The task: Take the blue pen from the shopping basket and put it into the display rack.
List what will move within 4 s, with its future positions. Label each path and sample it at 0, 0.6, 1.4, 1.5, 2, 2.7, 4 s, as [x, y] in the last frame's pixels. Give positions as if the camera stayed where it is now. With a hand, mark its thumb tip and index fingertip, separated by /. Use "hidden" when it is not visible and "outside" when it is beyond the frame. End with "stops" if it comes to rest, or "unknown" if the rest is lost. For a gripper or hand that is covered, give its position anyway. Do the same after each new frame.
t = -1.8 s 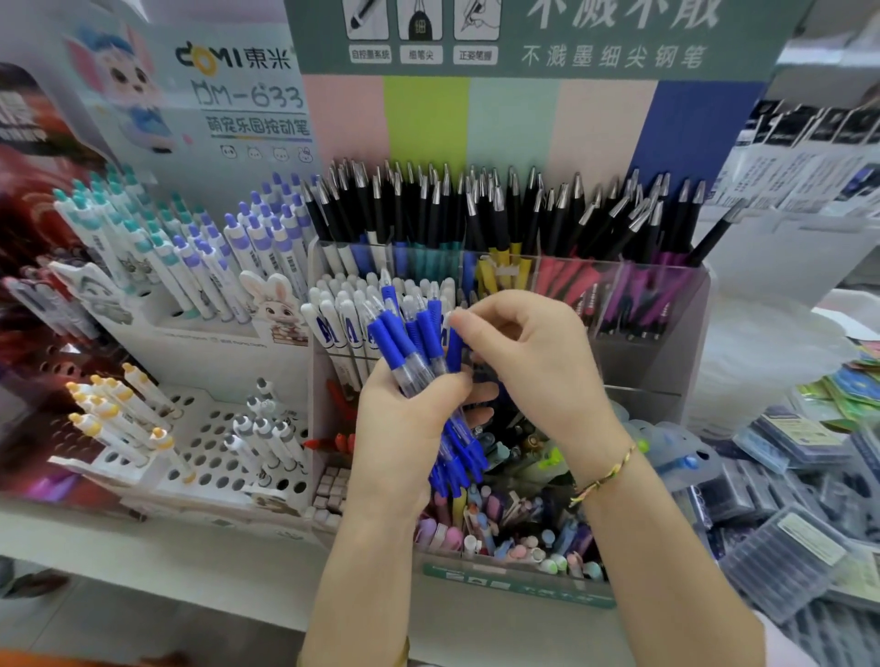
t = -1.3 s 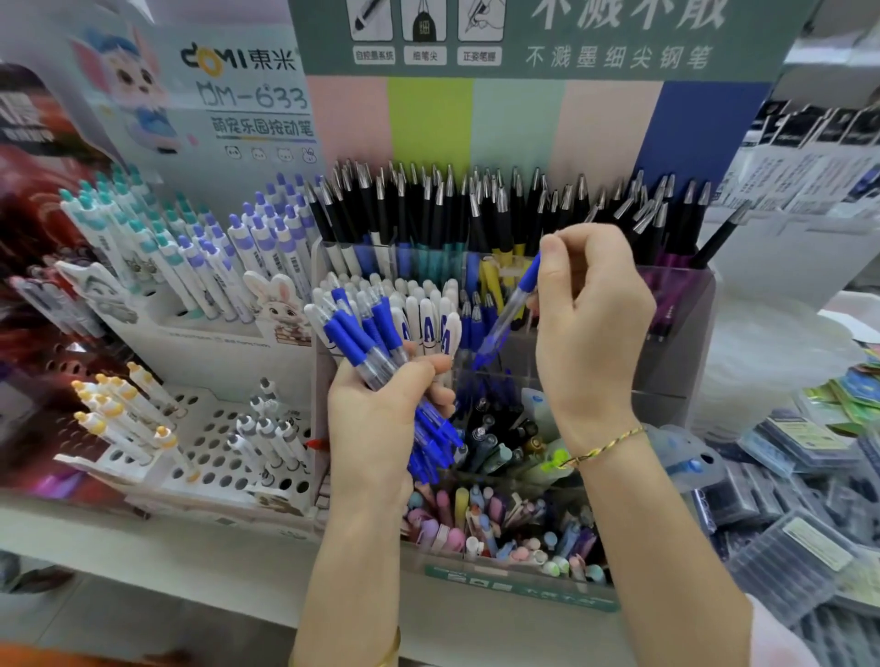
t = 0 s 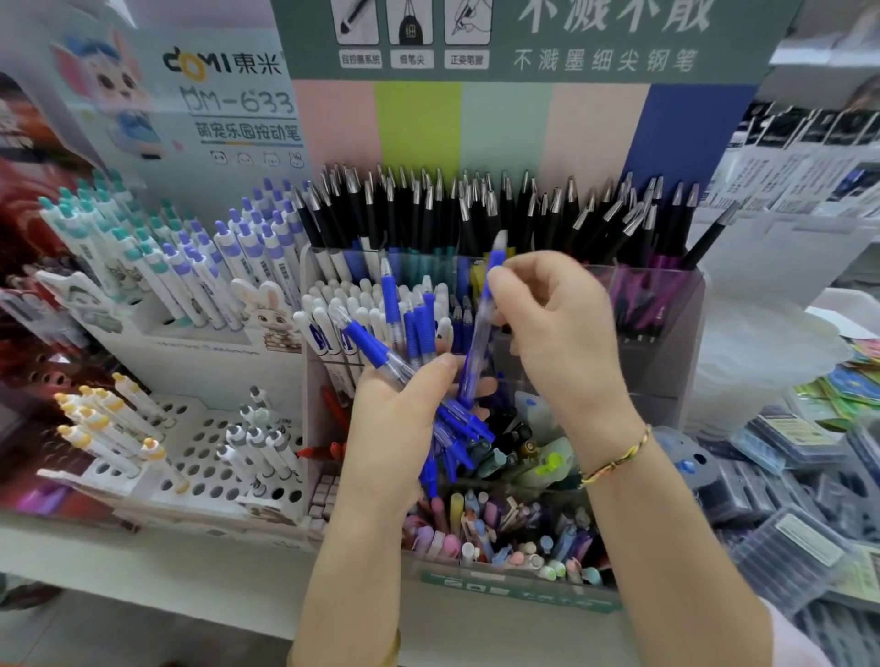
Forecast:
blue pen: [483, 319] [515, 310] hidden hidden hidden hidden hidden
blue pen: hidden hidden [474, 330] [493, 317] [494, 337] hidden hidden
left hand: [450, 354]/[456, 339] [440, 358]/[452, 354] [463, 350]/[474, 329] [442, 341]/[465, 338] [436, 338]/[455, 355] [471, 354]/[477, 354] [446, 358]/[455, 348]
right hand: [489, 269]/[485, 276] [517, 264]/[524, 268] [479, 296]/[471, 316] [516, 263]/[505, 280] [483, 322]/[497, 317] [499, 315]/[519, 307] [466, 322]/[471, 327]

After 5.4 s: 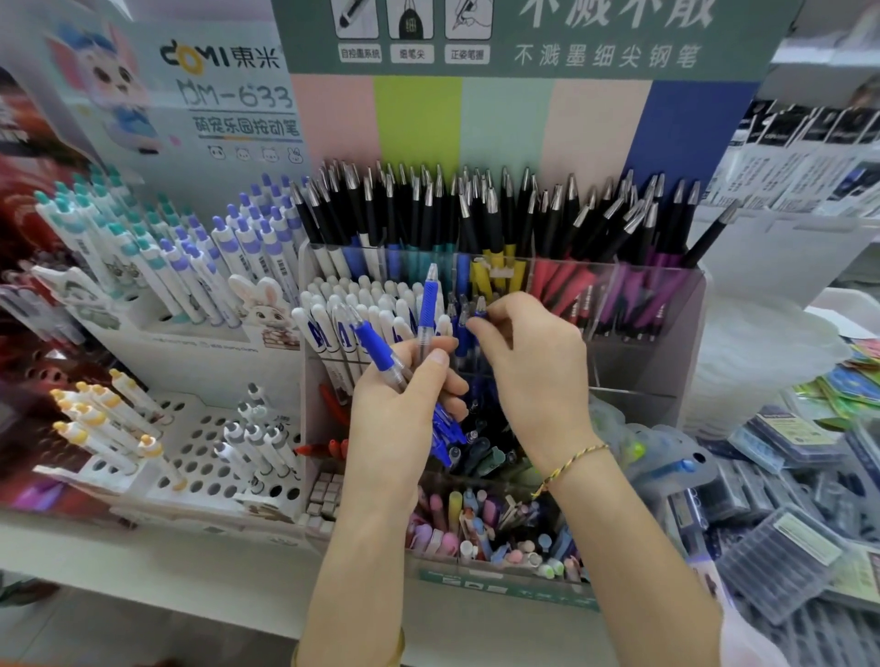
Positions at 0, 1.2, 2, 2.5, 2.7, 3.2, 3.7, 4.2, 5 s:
blue pen: hidden hidden [432, 373] [476, 355] [526, 287] [496, 349] hidden hidden hidden
left hand: [437, 350]/[456, 340] [472, 356]/[464, 364] [464, 384]/[463, 365] [484, 395]/[508, 366] [478, 380]/[491, 343] [452, 386]/[480, 367] [401, 439]/[413, 404] outside outside
right hand: [473, 308]/[485, 314] [474, 338]/[498, 335] [495, 323]/[518, 323] [475, 293]/[471, 288] [563, 221]/[558, 217] [487, 321]/[499, 319] [457, 369]/[471, 366] outside outside

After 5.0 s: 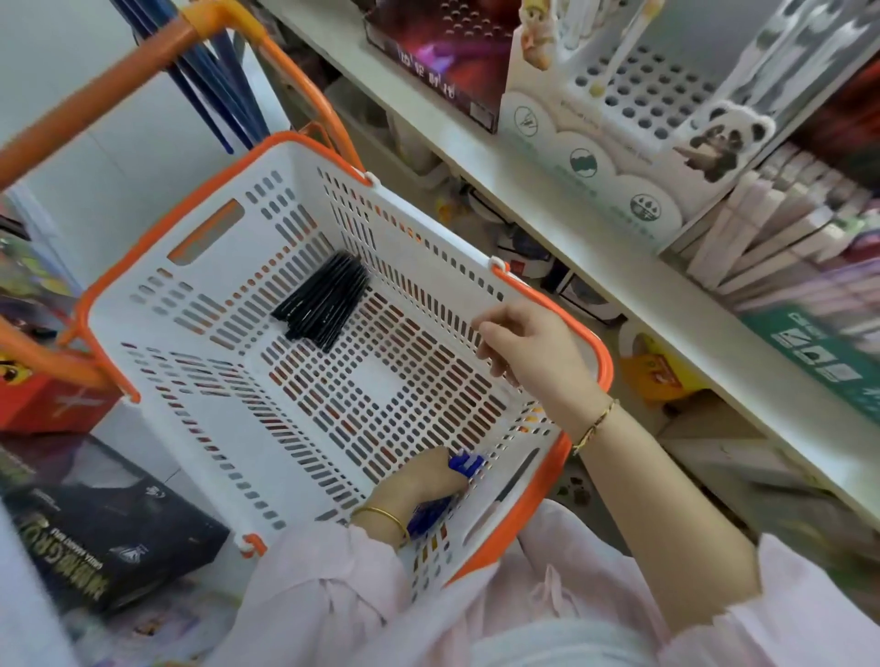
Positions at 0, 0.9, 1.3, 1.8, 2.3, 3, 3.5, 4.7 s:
bunch of blue pens: [443, 492] [790, 312] outside outside outside outside outside outside
left hand: [462, 480]/[451, 472] [628, 273]/[627, 276] outside outside outside outside outside outside
right hand: [484, 320]/[471, 321] [643, 217]/[624, 219] outside outside unknown

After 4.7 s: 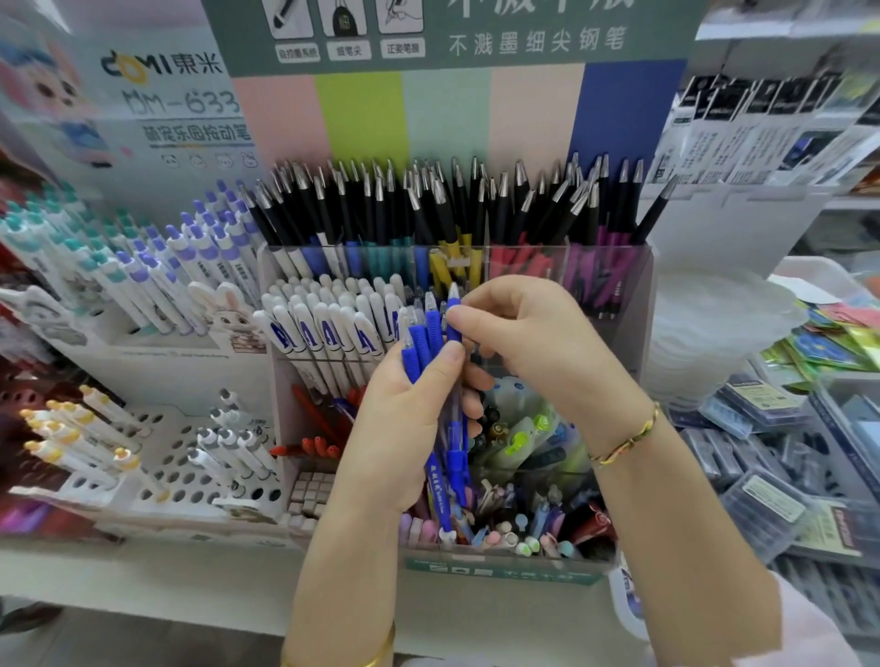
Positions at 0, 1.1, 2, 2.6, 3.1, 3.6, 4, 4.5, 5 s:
bunch of blue pens: [437, 413] [427, 408] [424, 403] [399, 409] [406, 414] [376, 409] [411, 401] [431, 394] [431, 395]
blue pen: [454, 364] [468, 326] [472, 327] hidden hidden hidden hidden hidden hidden
blue pen: hidden hidden hidden [495, 276] [479, 287] [513, 266] [508, 298] [514, 330] [515, 326]
left hand: [457, 342]/[477, 341] [441, 350]/[452, 335] [443, 345]/[449, 323] [396, 335]/[414, 324] [409, 343]/[424, 332] [367, 331]/[378, 319] [418, 344]/[432, 339] [444, 347]/[457, 345] [445, 335]/[460, 322]
right hand: [448, 305]/[449, 316] [462, 312]/[480, 315] [485, 297]/[488, 305] [515, 226]/[513, 230] [490, 249]/[490, 247] [533, 223]/[536, 225] [525, 243]/[521, 244] [516, 271]/[507, 267] [515, 265]/[508, 263]

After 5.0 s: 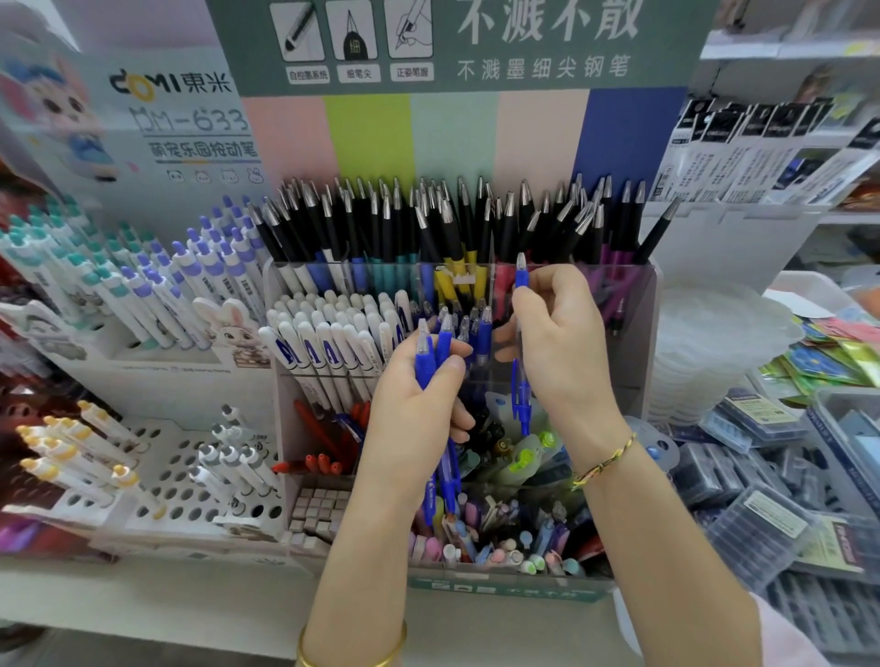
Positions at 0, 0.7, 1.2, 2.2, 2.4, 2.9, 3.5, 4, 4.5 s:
bunch of blue pens: [437, 413] [381, 425] [379, 438] [351, 425] [360, 430] [372, 429] [378, 426] [385, 423] hidden
blue pen: [521, 344] [441, 312] hidden hidden hidden hidden hidden hidden hidden
blue pen: hidden hidden hidden [467, 313] [448, 325] [469, 315] [442, 349] hidden hidden
left hand: [451, 352]/[467, 340] [387, 351]/[402, 338] [387, 362]/[398, 348] [364, 352]/[383, 340] [372, 355]/[390, 345] [387, 357]/[402, 348] [393, 358]/[410, 347] [410, 356]/[415, 335] [430, 375]/[439, 329]
right hand: [521, 284]/[514, 282] [455, 286]/[454, 276] [420, 326]/[434, 296] [495, 248]/[486, 260] [470, 268]/[465, 278] [487, 255]/[484, 270] [434, 326]/[449, 318] [465, 299]/[470, 286] [446, 318]/[435, 321]

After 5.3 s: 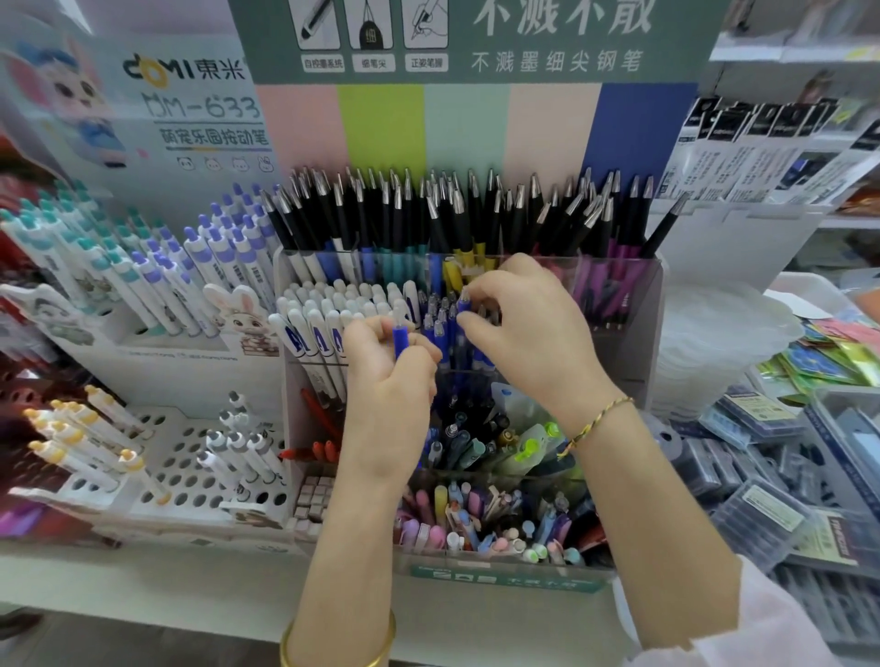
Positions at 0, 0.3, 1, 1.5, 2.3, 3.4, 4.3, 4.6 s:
blue pen: [408, 385] [418, 382] [417, 372] [431, 355] [437, 342] [461, 349] [512, 294] [502, 290]
left hand: [422, 345]/[414, 323] [422, 358]/[420, 336] [434, 350]/[436, 326] [449, 326]/[448, 288] [448, 317]/[448, 284] [478, 334]/[455, 260] [468, 323]/[484, 308] [465, 323]/[482, 308]
right hand: [457, 299]/[462, 289] [449, 302]/[464, 304] [460, 319]/[466, 318] [462, 335]/[494, 315] [469, 317]/[473, 266] [485, 300]/[470, 298] [535, 242]/[527, 254] [511, 242]/[507, 249]

